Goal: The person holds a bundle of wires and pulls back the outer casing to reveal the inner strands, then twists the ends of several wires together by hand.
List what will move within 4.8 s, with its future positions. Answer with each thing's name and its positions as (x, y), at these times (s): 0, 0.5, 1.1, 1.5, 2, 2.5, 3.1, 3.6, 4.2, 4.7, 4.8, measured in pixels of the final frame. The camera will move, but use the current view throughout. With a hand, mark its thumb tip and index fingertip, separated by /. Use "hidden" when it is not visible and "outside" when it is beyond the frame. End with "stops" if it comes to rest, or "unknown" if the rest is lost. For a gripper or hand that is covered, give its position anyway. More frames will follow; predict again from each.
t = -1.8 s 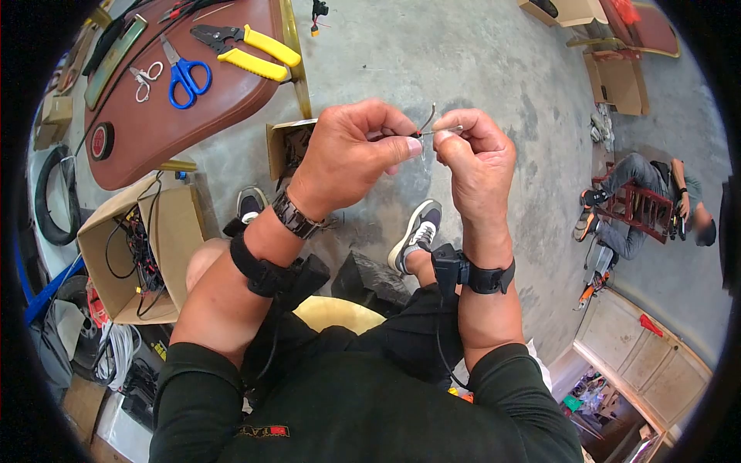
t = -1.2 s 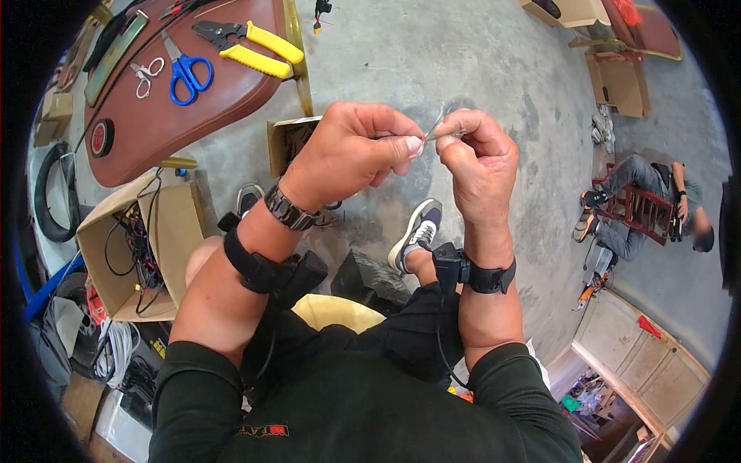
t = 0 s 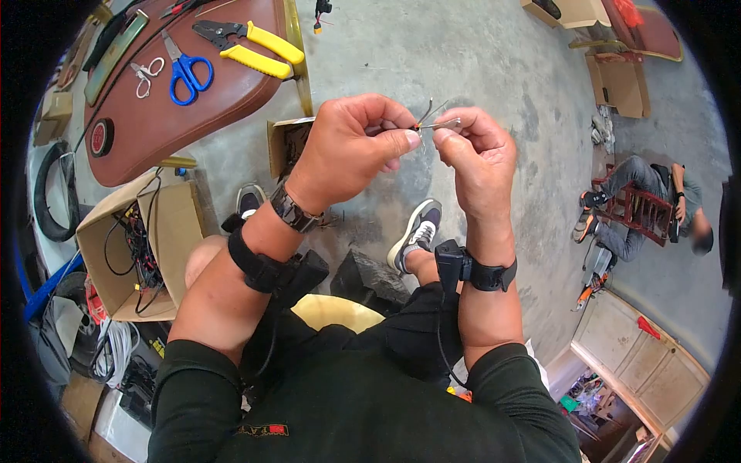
black cable with stripped wire ends: (416, 127) (408, 125) (407, 126) (407, 125) (403, 121) (400, 117) (395, 116) (400, 115) (399, 115) (402, 119) (404, 122)
left hand: (415, 140)/(413, 130) (411, 136)/(406, 128) (410, 135)/(402, 125) (408, 135)/(403, 128) (403, 131)/(399, 123) (402, 127)/(395, 122) (394, 122)/(388, 120) (396, 124)/(394, 120) (397, 122)/(394, 116) (400, 126)/(396, 120) (402, 129)/(398, 122)

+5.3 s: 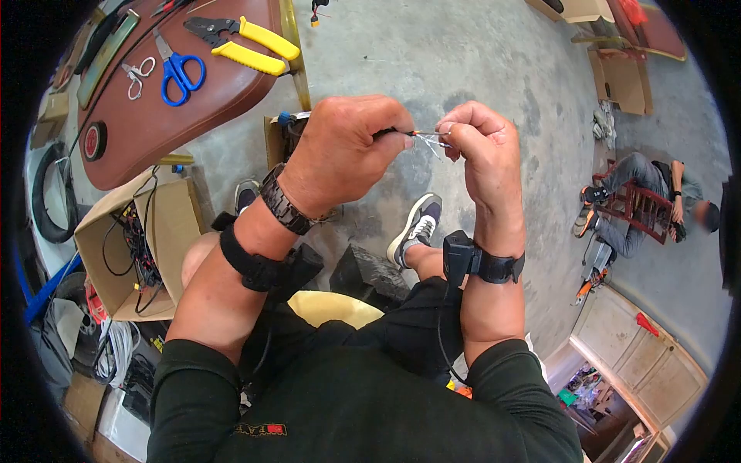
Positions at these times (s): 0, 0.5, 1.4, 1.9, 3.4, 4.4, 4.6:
black cable with stripped wire ends: (411, 133) (401, 114) (407, 117) (409, 125) (414, 132) stops
left hand: (405, 137)/(404, 132) (398, 124)/(395, 119) (402, 127)/(404, 117) (406, 133)/(406, 121) (408, 139)/(402, 131) (407, 142)/(402, 135) unknown
right hand: (449, 126)/(440, 127) (453, 116)/(451, 110) (440, 125)/(438, 118) (442, 129)/(441, 120) (454, 121)/(445, 114) (448, 120)/(441, 125) (448, 122)/(443, 121)

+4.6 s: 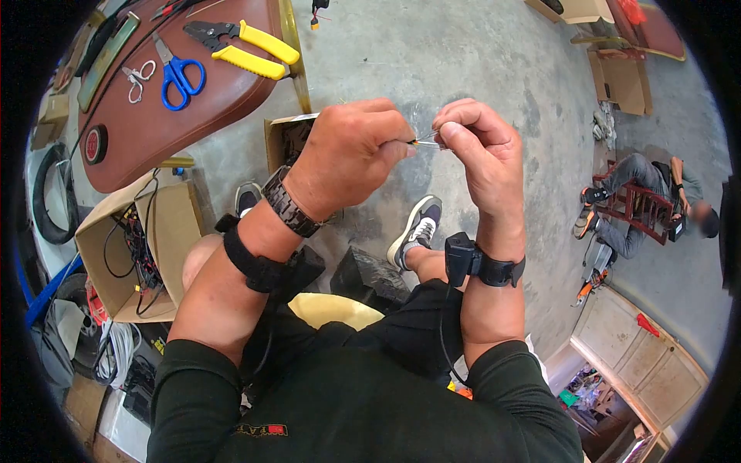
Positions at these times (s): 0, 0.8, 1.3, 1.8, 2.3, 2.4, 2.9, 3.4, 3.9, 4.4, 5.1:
right hand: (446, 126)/(441, 125) (427, 146)/(423, 143) (433, 139)/(425, 136) (474, 114)/(466, 104) (442, 123)/(446, 106) (441, 121)/(447, 106) (425, 129)/(427, 123) (430, 133)/(428, 131) (431, 127)/(434, 121) (427, 132)/(428, 128) (431, 129)/(430, 127)

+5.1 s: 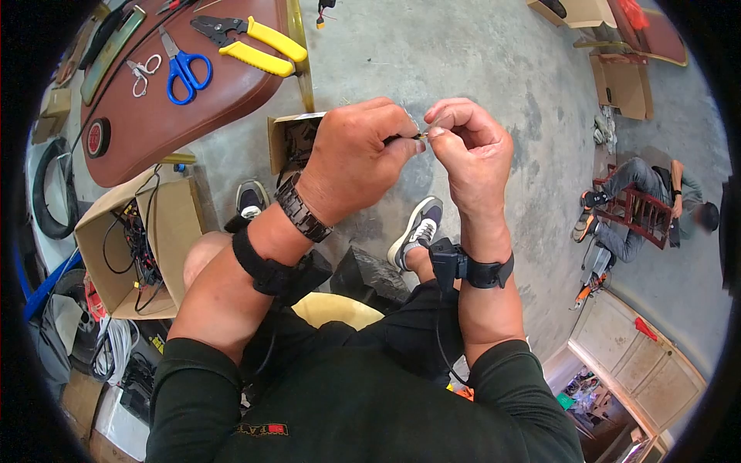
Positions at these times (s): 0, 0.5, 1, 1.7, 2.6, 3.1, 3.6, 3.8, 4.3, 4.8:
black cable with stripped wire ends: (417, 137) (419, 139) (419, 150) (418, 133) (414, 115) (418, 124) (415, 122) stops
left hand: (412, 143)/(403, 138) (410, 143)/(405, 140) (410, 154)/(404, 151) (421, 144)/(415, 140) (413, 125)/(415, 128) (416, 133)/(417, 134) (415, 130)/(418, 130) (414, 128)/(417, 128) (412, 136)/(408, 129) (411, 135)/(404, 129)
right hand: (437, 130)/(437, 128) (440, 134)/(440, 132) (474, 119)/(477, 116) (469, 115)/(462, 100) (438, 129)/(433, 110) (438, 125)/(435, 113) (439, 123)/(435, 117) (439, 122)/(438, 113) (440, 132)/(443, 122) (436, 131)/(437, 122)

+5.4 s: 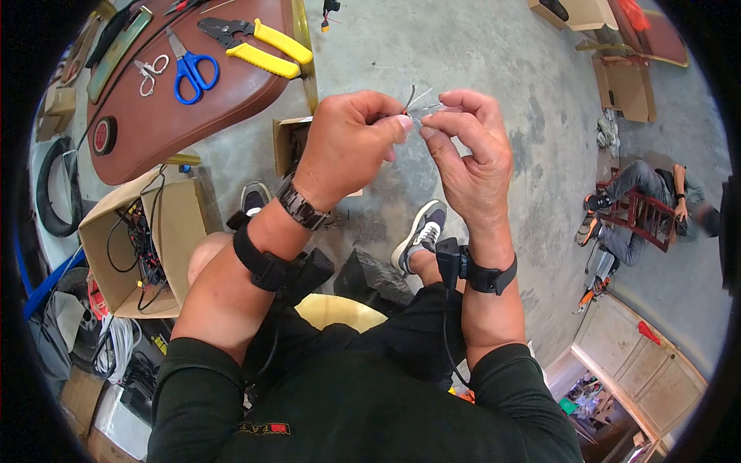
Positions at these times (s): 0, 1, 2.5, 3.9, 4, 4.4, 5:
black cable with stripped wire ends: (404, 112) (403, 110) (420, 138) (415, 124) stops
left hand: (407, 122)/(406, 120) (402, 117)/(405, 119) (418, 140)/(417, 147) (416, 135)/(410, 125) stops
right hand: (428, 131)/(433, 120) (446, 114)/(438, 112) (439, 134)/(434, 125) (438, 129)/(436, 122) stops

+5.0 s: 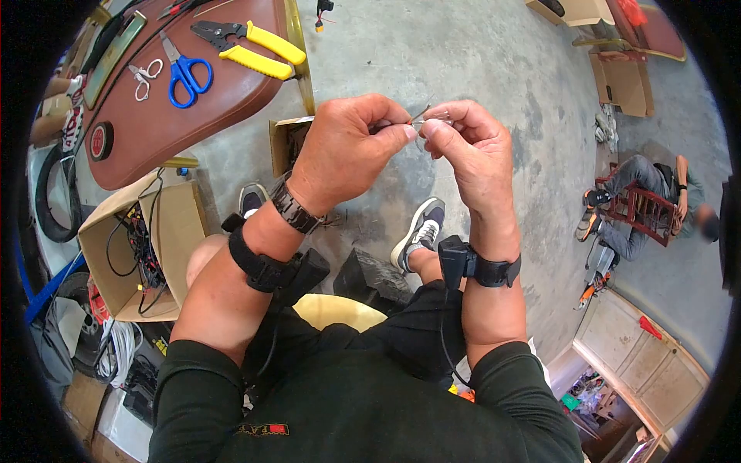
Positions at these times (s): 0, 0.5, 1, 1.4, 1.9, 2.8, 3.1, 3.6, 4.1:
black cable with stripped wire ends: (410, 123) (410, 126) (409, 124) (410, 123) (405, 119) (403, 118) (397, 122) (393, 130) (375, 147)
left hand: (409, 132)/(404, 126) (411, 135)/(408, 132) (408, 134)/(403, 132) (408, 132)/(405, 124) (404, 119)/(404, 125) (398, 123)/(398, 122) (394, 130)/(395, 130) (390, 139)/(395, 131) (381, 144)/(384, 135)
right hand: (427, 125)/(428, 117) (428, 131)/(435, 123) (457, 116)/(439, 126) (434, 131)/(427, 140) (430, 127)/(433, 122) (417, 128)/(418, 135) (414, 127)/(422, 126) (405, 144)/(399, 146) (395, 164)/(396, 171)

